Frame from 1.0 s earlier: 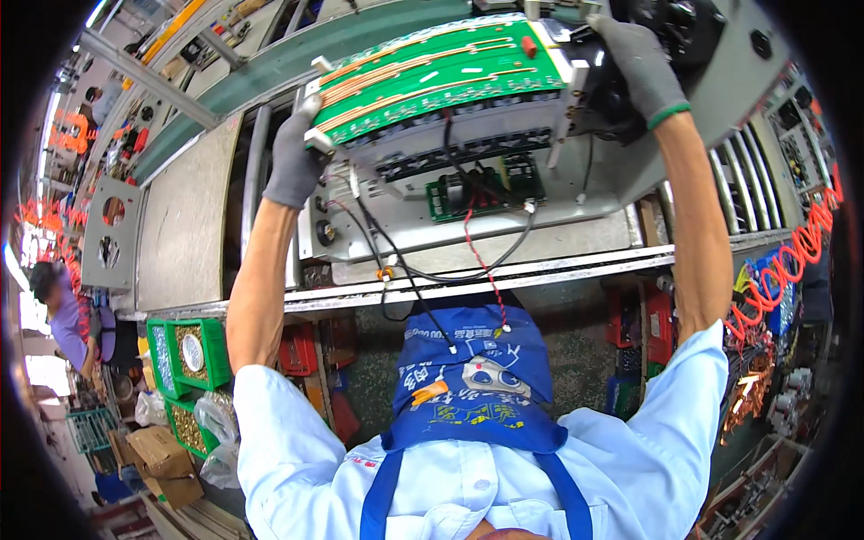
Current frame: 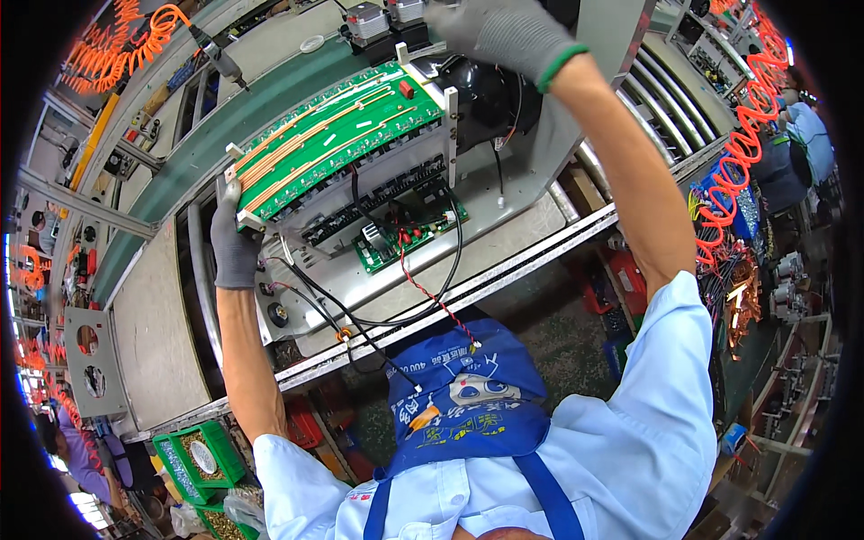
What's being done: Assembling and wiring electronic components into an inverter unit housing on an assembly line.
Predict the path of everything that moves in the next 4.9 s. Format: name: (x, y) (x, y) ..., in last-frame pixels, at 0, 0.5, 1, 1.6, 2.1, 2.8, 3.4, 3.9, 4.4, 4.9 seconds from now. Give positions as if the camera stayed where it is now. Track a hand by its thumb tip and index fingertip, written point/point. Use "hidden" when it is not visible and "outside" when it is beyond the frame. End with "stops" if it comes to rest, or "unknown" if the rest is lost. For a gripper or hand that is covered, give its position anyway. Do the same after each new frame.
inverter module with green circuit board and copper bars: (344, 159) (352, 154) (345, 148) (346, 154) (347, 146) (345, 152) (358, 140) (365, 137) (356, 146) (359, 143)
black cable with white connector: (495, 159) (495, 159) (493, 148) (500, 149) (553, 161) hidden hidden (496, 115) stops
left hand: (233, 180)/(246, 171) (240, 177)/(257, 173) (243, 176)/(250, 169) (239, 171)/(251, 165) (241, 173)/(252, 166) (233, 185)/(240, 173) (241, 166)/(255, 157) (322, 251)/(298, 241) (346, 234)/(333, 246) (345, 233)/(338, 248)
right hand: (430, 7)/(443, 11) (510, 58)/(503, 52) (520, 90)/(517, 82) (539, 110)/(528, 92) (563, 136)/(555, 127) outside unknown

